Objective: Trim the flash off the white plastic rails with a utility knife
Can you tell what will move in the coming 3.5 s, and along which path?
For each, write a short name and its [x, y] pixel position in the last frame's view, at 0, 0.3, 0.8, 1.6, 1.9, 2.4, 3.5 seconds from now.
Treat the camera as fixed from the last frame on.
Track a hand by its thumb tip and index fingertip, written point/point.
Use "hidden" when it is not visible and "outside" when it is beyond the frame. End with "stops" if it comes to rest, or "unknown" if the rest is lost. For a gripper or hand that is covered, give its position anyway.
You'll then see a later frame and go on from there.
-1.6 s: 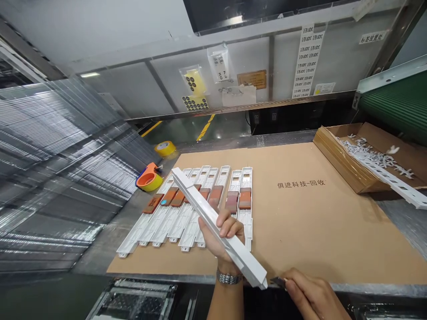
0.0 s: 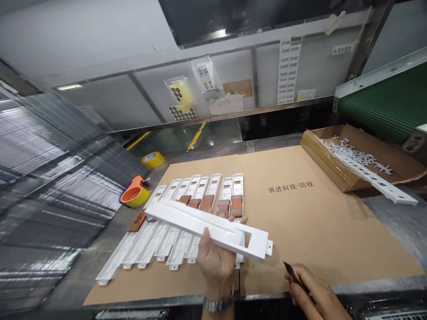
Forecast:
white plastic rail: [208, 228] [196, 237] [195, 237] [194, 239] [196, 239] [194, 240] [175, 251]
utility knife: [296, 278] [291, 263] [287, 262] [288, 261] [297, 249] [287, 267] [305, 266]
left hand: [203, 224]/[211, 210] [220, 234]/[210, 222] [221, 234]/[208, 224] [220, 231]/[211, 230] [216, 234]/[211, 231] [216, 234]/[211, 233] [212, 251]/[203, 236]
right hand: [291, 282]/[283, 284] [296, 277]/[289, 251] [292, 272]/[288, 250] [293, 271]/[288, 251] [304, 259]/[299, 240] [294, 277]/[289, 255] [289, 259]/[276, 252]

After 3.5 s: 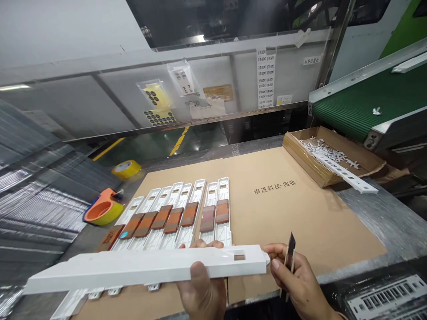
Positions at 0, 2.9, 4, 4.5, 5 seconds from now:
white plastic rail: [150, 268] [209, 237] [204, 234] [204, 235] [200, 231]
utility knife: [289, 262] [309, 238] [264, 288] [262, 289] [263, 298]
left hand: [192, 261]/[184, 247] [157, 267]/[198, 227] [202, 237]/[213, 224] [202, 237]/[212, 225] [204, 231]/[208, 219]
right hand: [272, 257]/[261, 252] [298, 224]/[287, 216] [266, 284]/[277, 305] [263, 283]/[276, 306] [263, 298]/[272, 318]

